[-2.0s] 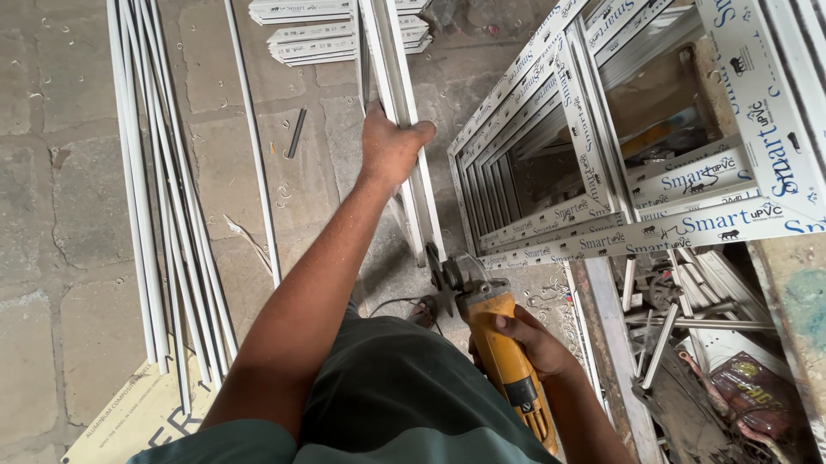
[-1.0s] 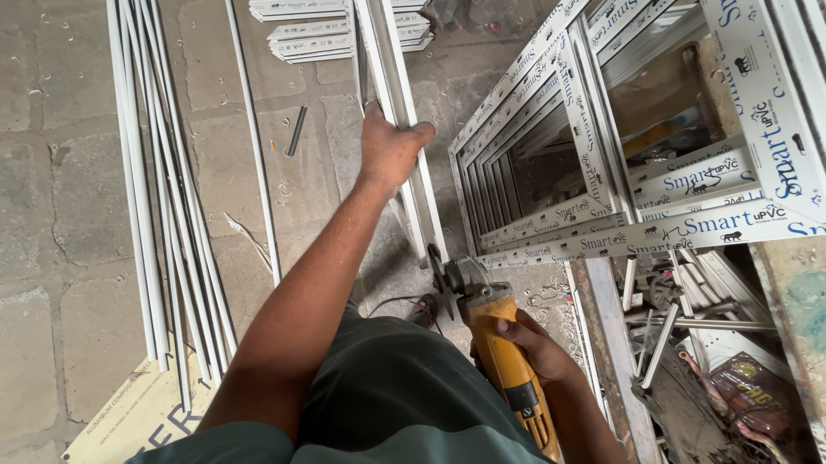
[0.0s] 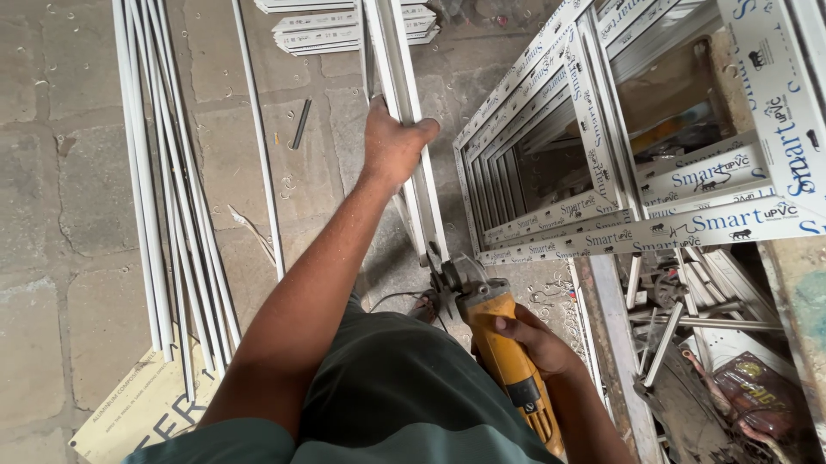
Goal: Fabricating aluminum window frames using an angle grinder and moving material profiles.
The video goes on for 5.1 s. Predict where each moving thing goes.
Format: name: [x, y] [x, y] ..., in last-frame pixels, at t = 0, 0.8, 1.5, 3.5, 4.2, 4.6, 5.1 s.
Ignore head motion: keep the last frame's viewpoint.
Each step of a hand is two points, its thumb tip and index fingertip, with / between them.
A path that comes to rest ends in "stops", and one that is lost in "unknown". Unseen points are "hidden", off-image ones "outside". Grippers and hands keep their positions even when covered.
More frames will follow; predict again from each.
yellow angle grinder: [502, 340] [507, 341] [505, 341] [553, 343] [545, 310] [526, 312] [510, 312]
white rectangular window frame: [400, 106] [401, 105] [403, 105] [322, 148] [247, 255] stops
left hand: [431, 125]/[410, 108] [431, 126]/[409, 108] [434, 128]/[409, 108] [281, 196]/[293, 145] [332, 257]/[306, 228] [341, 259]/[306, 230] [341, 261]/[311, 233]
right hand: [498, 323]/[478, 322] [502, 322]/[485, 316] [504, 321]/[483, 317] [554, 362]/[543, 341] [524, 321]/[544, 277] [503, 323]/[528, 279] [482, 324]/[520, 283]

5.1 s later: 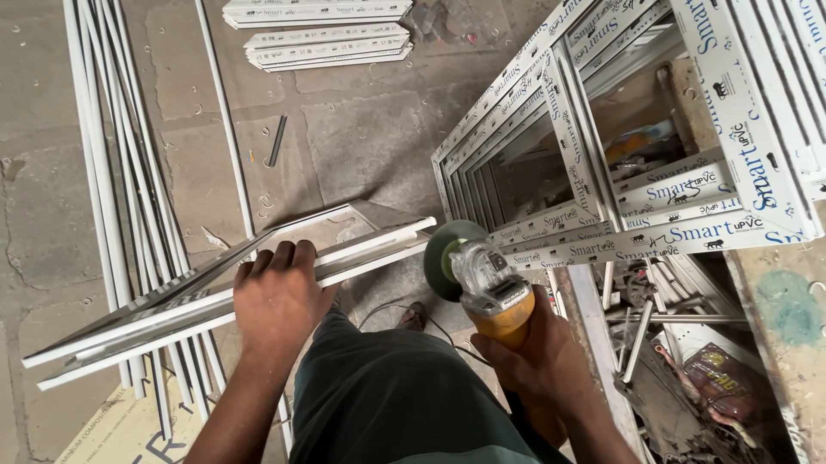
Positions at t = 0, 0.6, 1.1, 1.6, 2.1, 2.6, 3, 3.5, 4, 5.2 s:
yellow angle grinder: [503, 322] [526, 296] [520, 285] [537, 338] [569, 399] [534, 436] [527, 430] [523, 427] [524, 415] [497, 294]
white rectangular window frame: [239, 286] [246, 290] [245, 293] [313, 213] [338, 260] [327, 261] [330, 262] [328, 262] [327, 261] [229, 140]
left hand: [334, 285]/[302, 261] [340, 286]/[310, 262] [345, 292]/[311, 265] [298, 242]/[289, 219] [366, 327]/[366, 282] [358, 354]/[360, 322] [361, 359]/[360, 325] [359, 359]/[358, 326] [364, 361]/[361, 324] [218, 133]/[220, 106]
right hand: [479, 336]/[510, 293] [499, 302]/[531, 267] [492, 285]/[522, 253] [514, 334]/[529, 306] [579, 380]/[552, 365] [533, 401]/[508, 406] [523, 394]/[502, 401] [518, 395]/[496, 404] [521, 380]/[497, 392] [491, 294]/[492, 274]

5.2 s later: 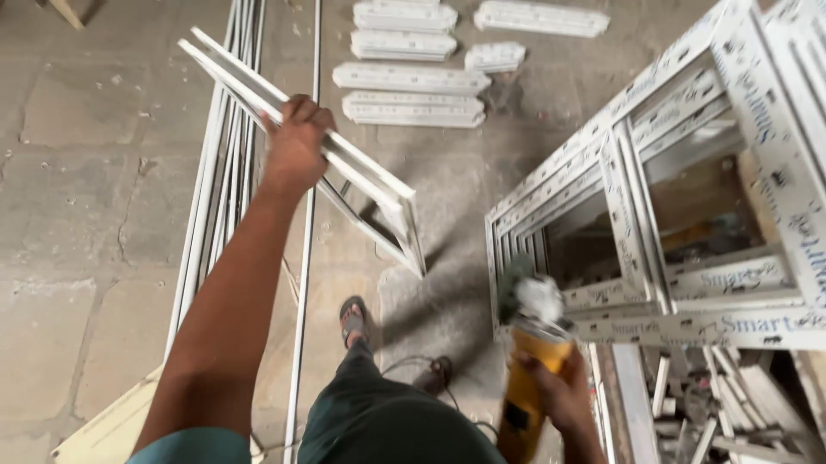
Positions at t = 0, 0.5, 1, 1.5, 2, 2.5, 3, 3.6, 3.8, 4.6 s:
yellow angle grinder: [534, 361] [464, 268] [507, 270] [517, 244] [500, 218] [457, 269] [519, 314] [530, 387] [517, 393] [504, 384]
white rectangular window frame: [329, 161] [340, 147] [344, 147] [345, 140] [337, 151] [325, 162] [359, 144] [440, 128] [456, 146] [457, 161]
left hand: [322, 154]/[331, 133] [343, 142]/[347, 121] [346, 139]/[357, 122] [350, 135]/[361, 120] [339, 155]/[348, 136] [336, 158]/[339, 137] [377, 115]/[372, 117] [464, 157]/[447, 137] [479, 168]/[459, 145] [480, 189]/[460, 164]
right hand: [529, 359]/[533, 340] [445, 275]/[467, 247] [479, 278]/[501, 253] [492, 254]/[509, 226] [489, 217]/[498, 201] [441, 285]/[464, 252] [520, 296]/[512, 283] [539, 358]/[507, 353] [524, 364]/[494, 367] [508, 349]/[482, 359]

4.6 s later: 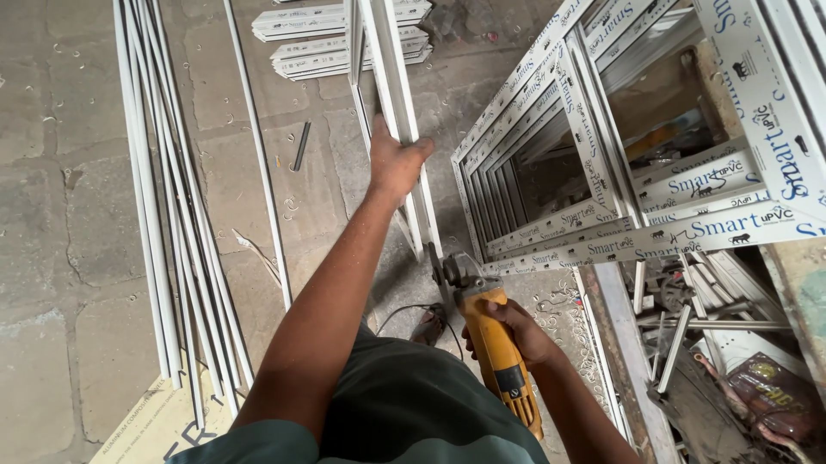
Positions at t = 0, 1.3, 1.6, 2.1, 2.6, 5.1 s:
white rectangular window frame: [398, 116] [401, 119] [403, 120] [400, 119] [401, 122] [417, 137]
left hand: [428, 142]/[403, 118] [431, 142]/[406, 118] [431, 141]/[406, 118] [428, 143]/[404, 119] [429, 145]/[404, 121] [394, 84]/[432, 86]

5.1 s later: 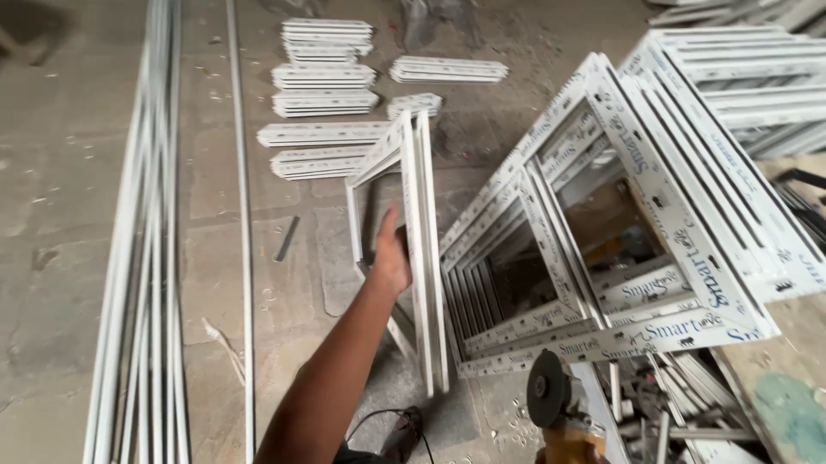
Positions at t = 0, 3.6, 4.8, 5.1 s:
yellow angle grinder: hidden [577, 411] [522, 383] [520, 383]
white rectangular window frame: [410, 245] [250, 192] [306, 287] [302, 292]
left hand: [396, 203]/[425, 207] [287, 158]/[307, 147] [350, 271]/[355, 273] [360, 276]/[367, 281]

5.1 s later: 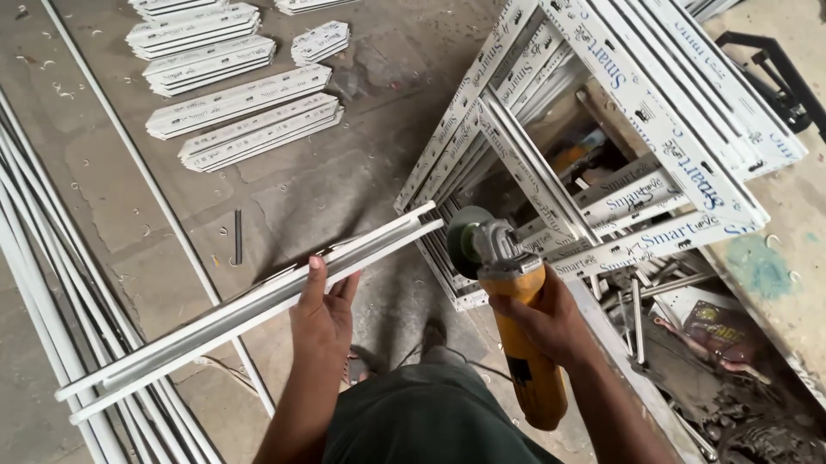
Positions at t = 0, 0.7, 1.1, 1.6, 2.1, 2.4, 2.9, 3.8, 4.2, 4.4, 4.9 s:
yellow angle grinder: [519, 313] [546, 303] [524, 305] [534, 275] [499, 265] [505, 264] [525, 281] [548, 383] [534, 428] [529, 432] [521, 435]
white rectangular window frame: [258, 304] [268, 307] [268, 308] [270, 313] [270, 318] [267, 318] [218, 276] [290, 309] [289, 308] [291, 312] [286, 318]
left hand: [317, 263]/[327, 261] [320, 273]/[324, 261] [319, 276]/[330, 269] [323, 281]/[329, 273] [328, 284]/[335, 279] [326, 285]/[337, 282] [277, 239]/[282, 230] [304, 332]/[329, 324] [316, 367]/[336, 362] [316, 371]/[338, 360] [315, 380]/[339, 371]
right hand: [496, 302]/[509, 274] [524, 288]/[535, 264] [497, 299]/[513, 264] [508, 263]/[523, 237] [469, 254]/[488, 228] [478, 253]/[493, 228] [510, 257]/[515, 242] [552, 351]/[524, 351] [524, 387]/[504, 397] [517, 394]/[497, 400] [506, 397]/[486, 406]

